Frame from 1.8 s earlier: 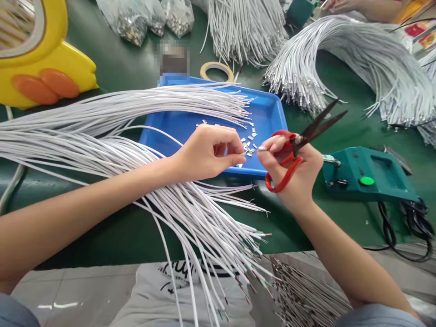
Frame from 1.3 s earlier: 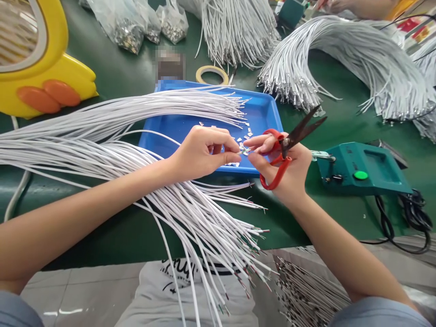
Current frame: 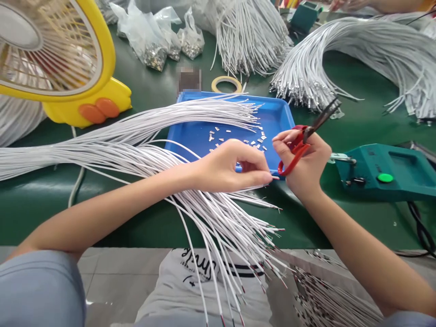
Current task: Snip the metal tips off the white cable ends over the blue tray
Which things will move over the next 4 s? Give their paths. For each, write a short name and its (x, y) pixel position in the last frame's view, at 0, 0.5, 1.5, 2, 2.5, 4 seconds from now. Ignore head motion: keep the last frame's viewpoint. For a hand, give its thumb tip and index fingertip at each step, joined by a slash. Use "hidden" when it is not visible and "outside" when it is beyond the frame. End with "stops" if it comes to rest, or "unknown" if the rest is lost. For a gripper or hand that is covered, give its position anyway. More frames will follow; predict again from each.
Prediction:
red-handled scissors: (302, 138) (303, 135) (309, 134) (330, 126) (297, 137) (291, 141)
white cable: (183, 148) (175, 171) hidden hidden hidden hidden
white cable: hidden hidden (179, 115) (167, 137) (211, 182) (232, 181)
left hand: (273, 178)/(261, 184) (280, 230)/(254, 231) (201, 116)/(197, 119) (245, 133)/(237, 142) (263, 162)/(261, 174) (254, 156)/(253, 169)
right hand: (273, 142)/(285, 145) (275, 141)/(285, 143) (278, 140)/(287, 142) (295, 132)/(303, 135) (267, 148)/(277, 146) (263, 151)/(276, 154)

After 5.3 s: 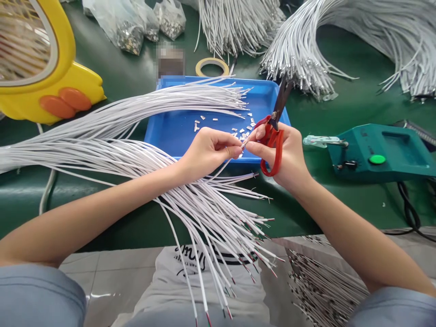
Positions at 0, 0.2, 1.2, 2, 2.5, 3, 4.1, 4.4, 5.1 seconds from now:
red-handled scissors: (274, 124) (275, 124) (275, 126) (247, 143) (246, 144) (249, 147) (283, 132) (292, 121) (275, 130)
white cable: (218, 173) (218, 172) (220, 171) (214, 163) (213, 166) (214, 168) (220, 174) stops
left hand: (244, 151)/(246, 154) (244, 150)/(245, 154) (243, 150)/(245, 154) (233, 129)/(236, 135) (234, 136)/(238, 142) (240, 136)/(235, 148) (254, 152)/(248, 163) (252, 158)/(243, 153) (251, 158)/(240, 152)
right hand: (245, 144)/(259, 142) (245, 142)/(259, 141) (247, 141)/(259, 142) (239, 150)/(252, 150) (238, 153)/(250, 151) (239, 156)/(253, 154) (248, 148)/(265, 144) (257, 134)/(269, 136) (245, 144)/(260, 142)

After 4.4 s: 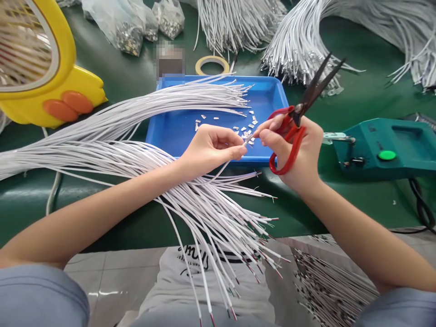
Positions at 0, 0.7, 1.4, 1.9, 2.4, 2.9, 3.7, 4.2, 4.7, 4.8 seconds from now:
red-handled scissors: (295, 118) (277, 128) (279, 118) (290, 106) (290, 106) (291, 106) (293, 107) (301, 101) (293, 107) (291, 107)
white cable: (221, 172) (219, 172) (223, 172) (220, 207) (221, 218) hidden hidden hidden hidden hidden
white cable: hidden hidden hidden hidden hidden hidden (159, 102) (165, 125) stops
white cable: hidden hidden hidden hidden hidden hidden (169, 98) (246, 186) (227, 159) (227, 158)
left hand: (254, 157)/(245, 152) (253, 158)/(242, 151) (248, 149)/(251, 157) (271, 223)/(259, 223) (274, 242)/(251, 235) (264, 179)/(255, 177) (175, 96)/(175, 99) (253, 188)/(237, 199) (253, 154)/(254, 157) (253, 154)/(252, 156)
right hand: (259, 132)/(272, 134) (247, 143)/(262, 140) (258, 128)/(266, 127) (266, 119)/(272, 123) (264, 120)/(270, 123) (267, 120)/(272, 123) (269, 118)/(273, 123) (274, 116)/(279, 119) (266, 119)/(271, 122) (263, 122)/(268, 123)

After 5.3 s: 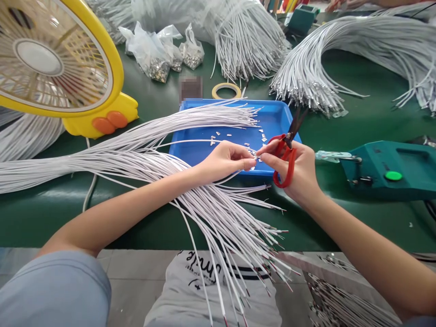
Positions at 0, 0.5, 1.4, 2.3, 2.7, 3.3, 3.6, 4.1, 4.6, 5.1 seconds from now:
red-handled scissors: (288, 143) (288, 142) (280, 146) (278, 146) (284, 142) (284, 145) (283, 145) (274, 152) (264, 152) (259, 156)
white cable: (238, 170) (238, 168) (237, 169) (238, 167) (237, 161) (241, 164) (242, 164) (238, 161) (232, 152) (233, 154)
left hand: (263, 166)/(256, 169) (257, 160)/(256, 170) (257, 166)/(249, 167) (258, 166)/(249, 166) (255, 155)/(251, 161) (255, 161)/(252, 167) (257, 164)/(252, 167) (254, 158)/(253, 160) (247, 144)/(248, 148) (247, 147)/(249, 154)
right hand: (259, 156)/(265, 151) (261, 154)/(269, 149) (255, 157)/(263, 154) (253, 158)/(262, 157) (260, 153)/(268, 152) (259, 155)/(266, 155) (259, 155)/(264, 158) (251, 160)/(262, 160) (253, 160)/(260, 155) (251, 164)/(260, 160)

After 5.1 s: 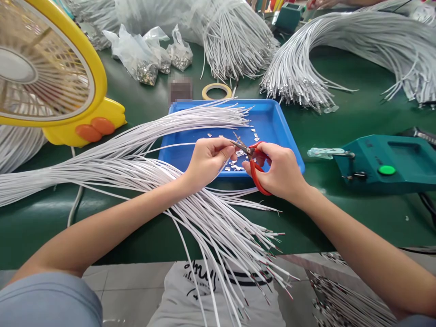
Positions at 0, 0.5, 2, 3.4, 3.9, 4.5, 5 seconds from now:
red-handled scissors: (251, 156) (285, 147) (269, 149) (252, 162) (280, 141) (280, 154) (284, 146)
white cable: (223, 156) (236, 168) (231, 163) (229, 158) (233, 163) (236, 171) (236, 169)
left hand: (237, 148)/(240, 155) (246, 164)/(248, 175) (243, 157)/(246, 161) (240, 157)/(243, 159) (248, 164)/(246, 162) (247, 168)/(239, 182) (248, 168)/(246, 175)
right hand: (243, 165)/(252, 160) (256, 157)/(267, 155) (249, 155)/(260, 159) (244, 168)/(259, 169) (256, 153)/(268, 151) (251, 166)/(264, 163) (254, 159)/(264, 161)

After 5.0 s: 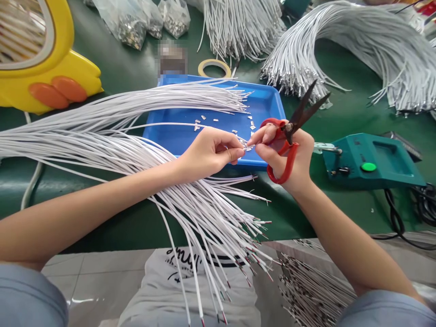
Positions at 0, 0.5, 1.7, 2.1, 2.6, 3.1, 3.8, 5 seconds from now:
red-handled scissors: (289, 132) (278, 133) (282, 137) (277, 146) (278, 141) (278, 133) (288, 127) (278, 134)
right hand: (254, 145)/(265, 147) (247, 148)/(264, 146) (248, 151)/(263, 151) (242, 153)/(262, 154) (247, 152)/(263, 153) (244, 150)/(261, 150) (256, 145)/(265, 141) (248, 145)/(258, 143)

